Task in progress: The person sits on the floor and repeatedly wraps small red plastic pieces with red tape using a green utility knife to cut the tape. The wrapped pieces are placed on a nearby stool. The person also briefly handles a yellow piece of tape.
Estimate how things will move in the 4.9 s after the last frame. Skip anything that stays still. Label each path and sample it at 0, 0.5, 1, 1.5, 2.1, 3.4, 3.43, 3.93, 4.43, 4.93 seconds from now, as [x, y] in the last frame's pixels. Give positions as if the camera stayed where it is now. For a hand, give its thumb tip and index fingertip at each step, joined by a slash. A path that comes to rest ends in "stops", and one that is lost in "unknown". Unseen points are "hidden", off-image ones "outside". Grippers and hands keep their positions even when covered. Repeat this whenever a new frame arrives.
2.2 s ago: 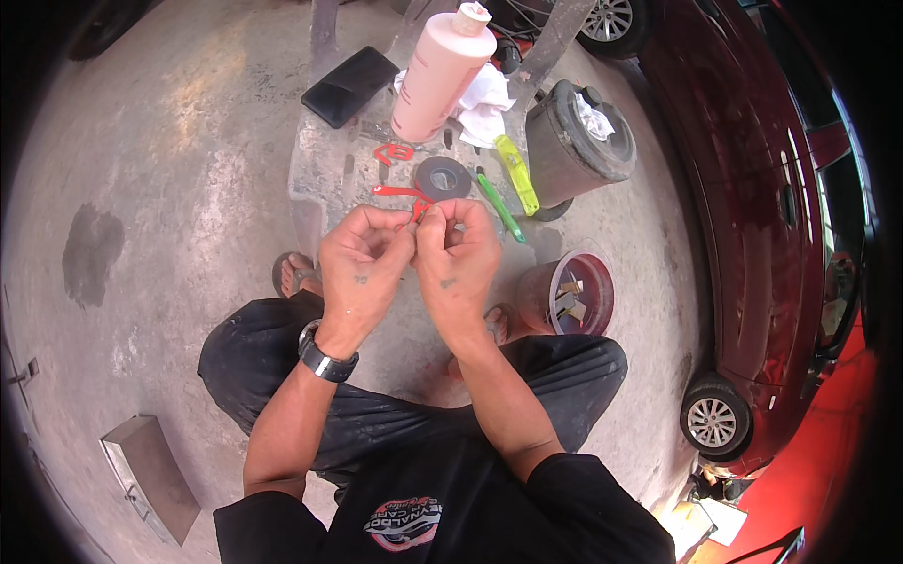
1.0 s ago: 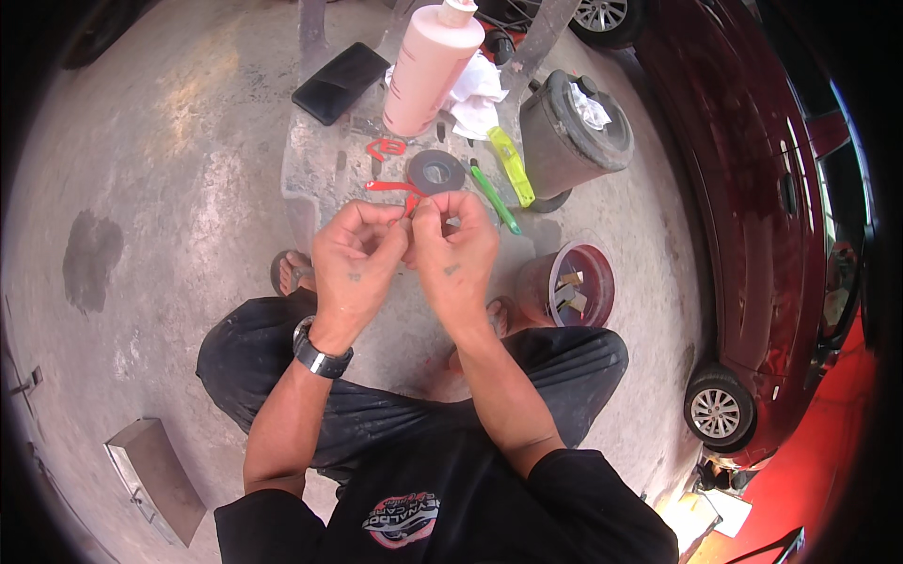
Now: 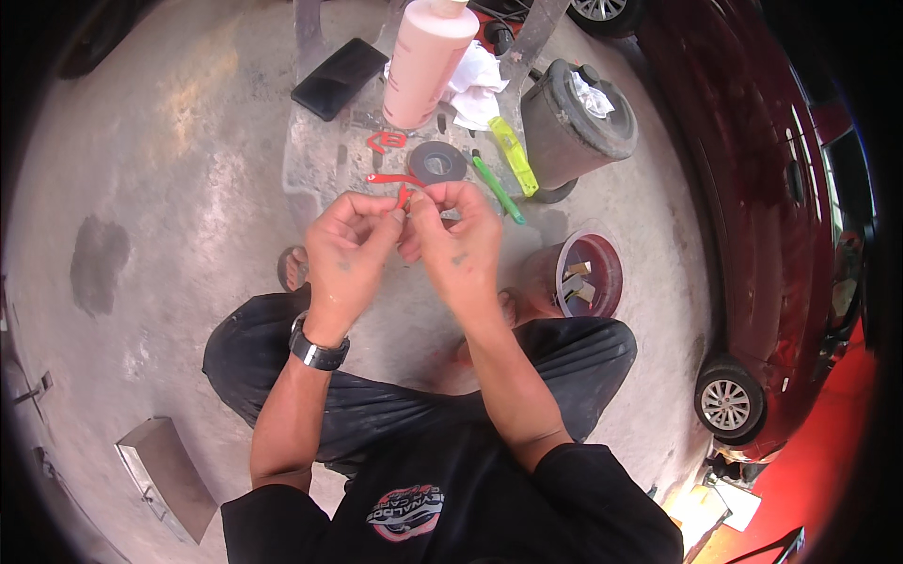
small emblem piece with red tape backing: [405, 199] [412, 205] [391, 210] [398, 205] [409, 211] [403, 219] [404, 219] [415, 228] [417, 235] [414, 247]
green utility knife: [497, 189] [497, 189] [487, 175] [477, 167] [494, 196] [453, 247] [451, 248] [497, 280] [539, 309] [470, 265]
left hand: [393, 213]/[392, 202] [400, 210]/[403, 199] [396, 213]/[401, 211] [392, 206]/[392, 196] [405, 218]/[404, 200] [406, 225]/[407, 217] [407, 225]/[407, 216] [420, 234]/[419, 219] [415, 236]/[416, 222] [415, 244]/[420, 229]
right hand: [419, 193]/[420, 198] [420, 209]/[411, 207] [492, 193]/[500, 189] [490, 184]/[493, 183] [499, 207]/[493, 205] [462, 259]/[457, 230] [459, 261]/[455, 232] [451, 263]/[458, 232] [449, 272]/[459, 227] [443, 280]/[456, 227]

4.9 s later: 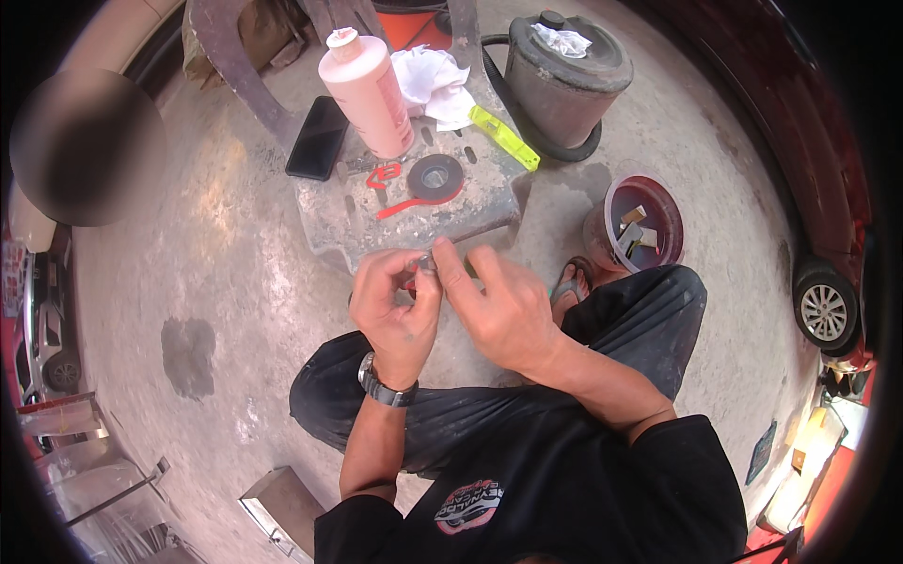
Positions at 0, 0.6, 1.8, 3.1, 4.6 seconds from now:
small emblem piece with red tape backing: [420, 269] [424, 269] [427, 268] [438, 266] [437, 246]
green utility knife: [473, 269] [481, 269] [485, 271] [487, 256] [550, 307]
left hand: [422, 266]/[418, 253] [431, 269]/[430, 257] [432, 269]/[430, 261] [442, 272]/[442, 267] [426, 255]/[426, 245]
right hand: [455, 291]/[442, 242] [464, 291]/[452, 242] [467, 284]/[451, 244] [465, 266]/[464, 259] [451, 272]/[460, 267]

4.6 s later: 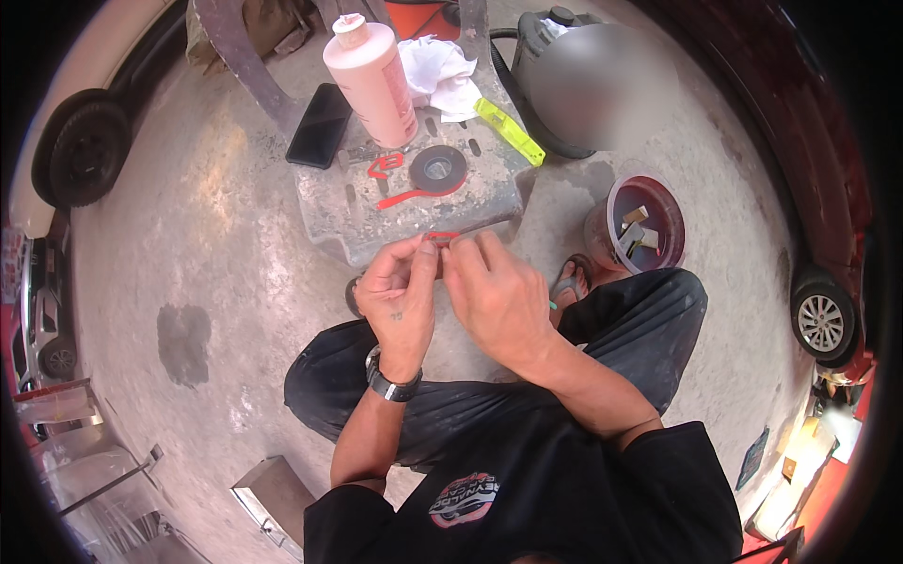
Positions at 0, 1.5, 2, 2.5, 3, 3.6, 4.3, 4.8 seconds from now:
green utility knife: [552, 305] hidden [544, 311] [478, 246] [473, 236] [492, 236] [494, 263] [524, 358]
right hand: [453, 265]/[461, 260] [451, 269]/[454, 259] [444, 272]/[448, 260] [450, 240]/[464, 226] [441, 230]/[452, 230] [466, 225]/[472, 230] [459, 243]/[458, 251] [505, 366]/[509, 358]

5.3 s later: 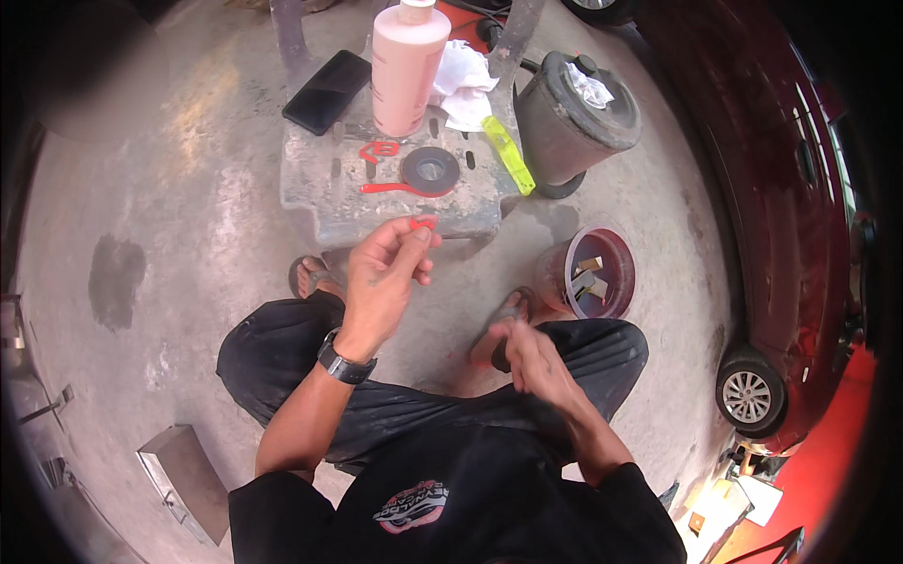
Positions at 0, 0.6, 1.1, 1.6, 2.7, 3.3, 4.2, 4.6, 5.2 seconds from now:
small emblem piece with red tape backing: [423, 226] [433, 235] [441, 245] [452, 255] [431, 261] [430, 261] [428, 263] [438, 259] [440, 261]
green utility knife: [478, 352] [490, 318] [492, 433] [497, 292] hidden hidden [542, 337] [464, 269] hidden
left hand: [424, 231]/[433, 222] [433, 240]/[443, 232] [440, 253]/[451, 246] [454, 260]/[457, 247] [439, 259]/[442, 256] [435, 261]/[439, 257] [440, 264]/[443, 258] [442, 263]/[447, 259] unknown
right hand: [516, 331]/[493, 335] [481, 255]/[451, 265] [470, 363]/[453, 349] [498, 300]/[485, 285] [463, 273]/[453, 274] [457, 274]/[450, 277] [454, 296]/[462, 273] [468, 283]/[465, 272] [465, 278]/[462, 276]

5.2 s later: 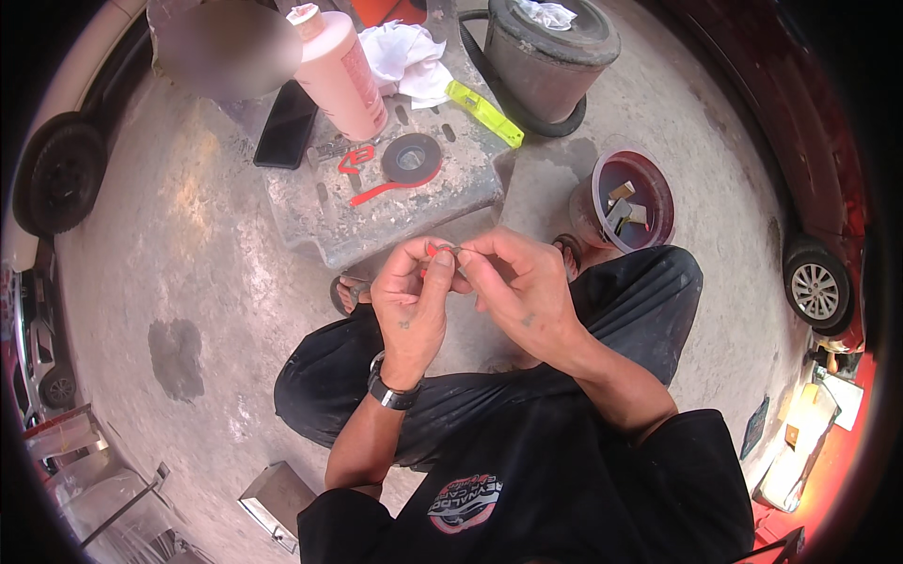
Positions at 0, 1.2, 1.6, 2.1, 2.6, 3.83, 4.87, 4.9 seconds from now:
small emblem piece with red tape backing: [437, 252] [462, 256] [467, 261] [458, 257] [473, 271] [473, 276] [466, 268] [468, 267]
green utility knife: hidden [598, 259] [593, 269] [533, 265] [548, 296] [544, 297] [530, 281] [531, 279]
right hand: [468, 261]/[466, 260] [499, 267]/[482, 231] [490, 269]/[479, 231] [482, 253]/[482, 249] [486, 259]/[486, 267] [484, 265]/[488, 272] [485, 273]/[480, 257] [484, 273]/[479, 256]

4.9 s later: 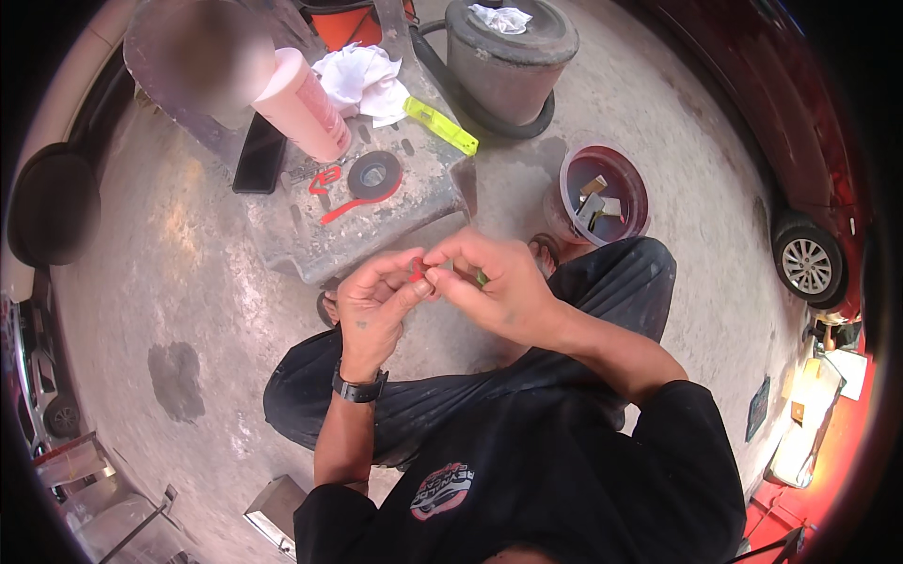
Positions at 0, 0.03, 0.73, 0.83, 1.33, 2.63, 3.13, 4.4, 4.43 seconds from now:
small emblem piece with red tape backing: [422, 272] [424, 270] [427, 275] [427, 275] [409, 259] [421, 264] [420, 264] [417, 258] [417, 257]
green utility knife: [481, 279] [481, 277] [479, 281] [479, 282] [517, 304] [436, 261] [436, 261] [445, 258] [439, 263]
left hand: [422, 285]/[415, 251] [423, 285]/[416, 251] [430, 286]/[427, 257] [430, 287]/[426, 256] [403, 257]/[417, 238] [412, 263]/[418, 256] stops
right hand: [437, 275]/[432, 261] [437, 275]/[431, 260] [439, 274]/[433, 260] [439, 276]/[433, 261] [494, 240]/[487, 267] [446, 265]/[447, 271] [445, 267]/[447, 270] [451, 265]/[447, 258] [446, 266]/[443, 263]

